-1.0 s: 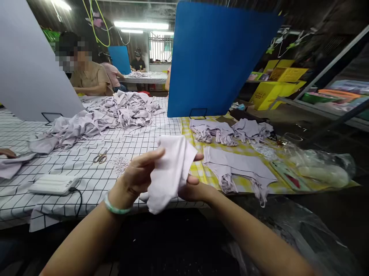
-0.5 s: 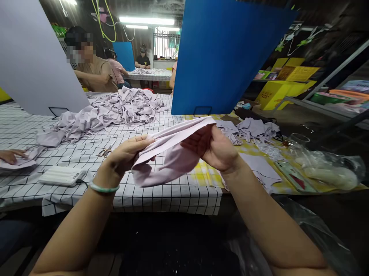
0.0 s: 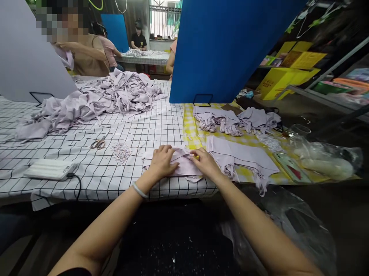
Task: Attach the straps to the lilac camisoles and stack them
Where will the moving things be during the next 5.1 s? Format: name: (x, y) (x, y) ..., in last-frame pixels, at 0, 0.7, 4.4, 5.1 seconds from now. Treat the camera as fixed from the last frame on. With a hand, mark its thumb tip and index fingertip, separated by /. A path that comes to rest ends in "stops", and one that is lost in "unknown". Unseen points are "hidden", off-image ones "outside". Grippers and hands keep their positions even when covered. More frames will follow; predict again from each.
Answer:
lilac camisole: (176, 163) (168, 165) (167, 162) (170, 170)
left hand: (174, 160)/(173, 152) (152, 176)/(147, 179) (158, 174)/(155, 171) (143, 175)/(142, 177)
right hand: (190, 158)/(189, 154) (183, 159)/(179, 155) (183, 168)/(183, 168) (192, 181)/(188, 181)

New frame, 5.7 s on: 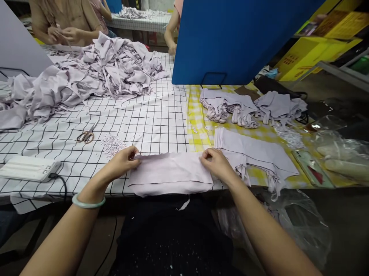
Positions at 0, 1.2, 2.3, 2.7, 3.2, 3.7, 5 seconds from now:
lilac camisole: (171, 172) (172, 162) (173, 162) (172, 163) (169, 157) stops
left hand: (142, 159)/(138, 157) (198, 185)/(207, 183) (205, 177)/(206, 176) (194, 191)/(192, 196) (181, 165)/(186, 167) (183, 164)/(186, 164) (184, 161)/(184, 163)
right hand: (201, 154)/(204, 156) (206, 204)/(202, 201) (208, 177)/(203, 188) (195, 194)/(197, 207) (194, 171)/(193, 177) (191, 166)/(189, 169) (191, 162)/(191, 167)

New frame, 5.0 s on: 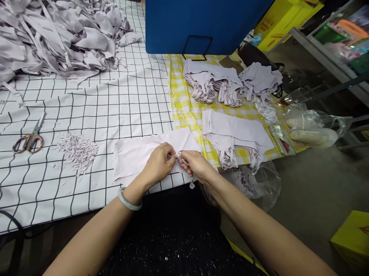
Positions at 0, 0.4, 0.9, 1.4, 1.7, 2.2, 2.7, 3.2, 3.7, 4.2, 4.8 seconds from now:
left hand: (173, 156)/(174, 159) (173, 155)/(174, 157) (173, 154)/(174, 157) (173, 155)/(174, 157) (173, 155)/(175, 157) (172, 154)/(173, 156) (172, 155)/(174, 157) (172, 154)/(173, 156) (172, 155)/(174, 157) (172, 154)/(174, 157) (185, 152)/(189, 138)
right hand: (181, 156)/(183, 163) (181, 156)/(183, 162) (182, 156)/(184, 162) (182, 156)/(183, 163) (182, 155)/(183, 162) (181, 155)/(182, 162) (181, 156)/(182, 162) (182, 155)/(183, 161) (180, 156)/(181, 162) (177, 156)/(180, 163) (198, 201)/(193, 203)

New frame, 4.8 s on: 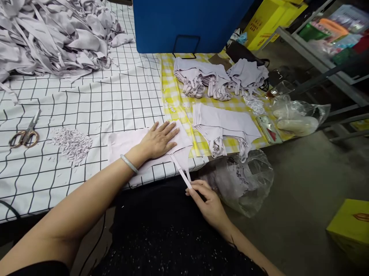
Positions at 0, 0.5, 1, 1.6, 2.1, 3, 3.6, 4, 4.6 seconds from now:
lilac camisole: (150, 147) (156, 147) (152, 154) (147, 158) (137, 164) (139, 157) (149, 150) stops
left hand: (176, 143)/(180, 131) (139, 154)/(135, 136) (123, 164)/(131, 154) (134, 195)/(143, 190) (136, 193)/(142, 193) (132, 189)/(130, 194) (132, 159)/(137, 162) stops
right hand: (189, 187)/(185, 191) (184, 129)/(186, 131) (173, 159)/(170, 150) (145, 232)/(144, 233) (123, 168)/(122, 164) (129, 193)/(135, 200) (141, 165)/(139, 172) (140, 160)/(140, 165) (138, 162)/(137, 167)

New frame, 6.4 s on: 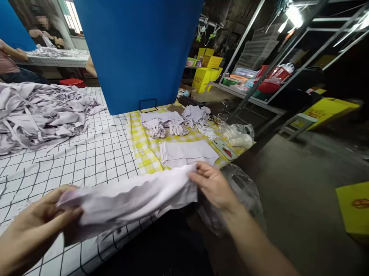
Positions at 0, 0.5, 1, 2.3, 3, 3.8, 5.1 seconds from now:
lilac camisole: (135, 199) (202, 149) (192, 147) (189, 164) stops
lilac camisole: hidden hidden hidden (57, 144) (122, 194) (117, 210) (99, 217)
right hand: (187, 173)/(187, 168) (224, 142)/(223, 143) (210, 140)/(209, 137) (80, 147)/(79, 149) (136, 158)/(143, 153) (143, 163)/(146, 163) (149, 196)/(147, 210)

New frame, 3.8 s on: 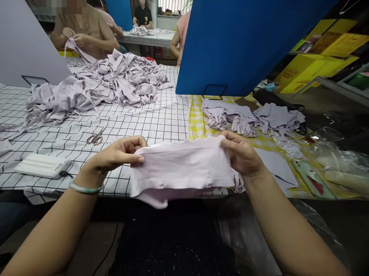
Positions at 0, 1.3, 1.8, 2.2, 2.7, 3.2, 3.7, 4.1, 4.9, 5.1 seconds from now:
lilac camisole: (180, 169) (164, 166) (178, 182) (182, 209) (181, 179) (167, 171) (172, 170) (174, 172) (171, 179) (171, 178)
left hand: (146, 159)/(143, 154) (180, 142)/(180, 120) (164, 182)/(171, 173) (153, 222)/(163, 209) (173, 180)/(170, 176) (148, 159)/(148, 150) (157, 167)/(157, 166) (118, 180)/(109, 183) (132, 184)/(136, 167) (131, 181)/(134, 163)
right hand: (215, 141)/(213, 143) (224, 172)/(218, 182) (176, 177)/(185, 147) (200, 181)/(194, 143) (183, 164)/(179, 155) (184, 162)/(182, 164) (196, 153)/(194, 156) (230, 185)/(240, 189) (214, 182)/(211, 182) (215, 180)/(210, 172)

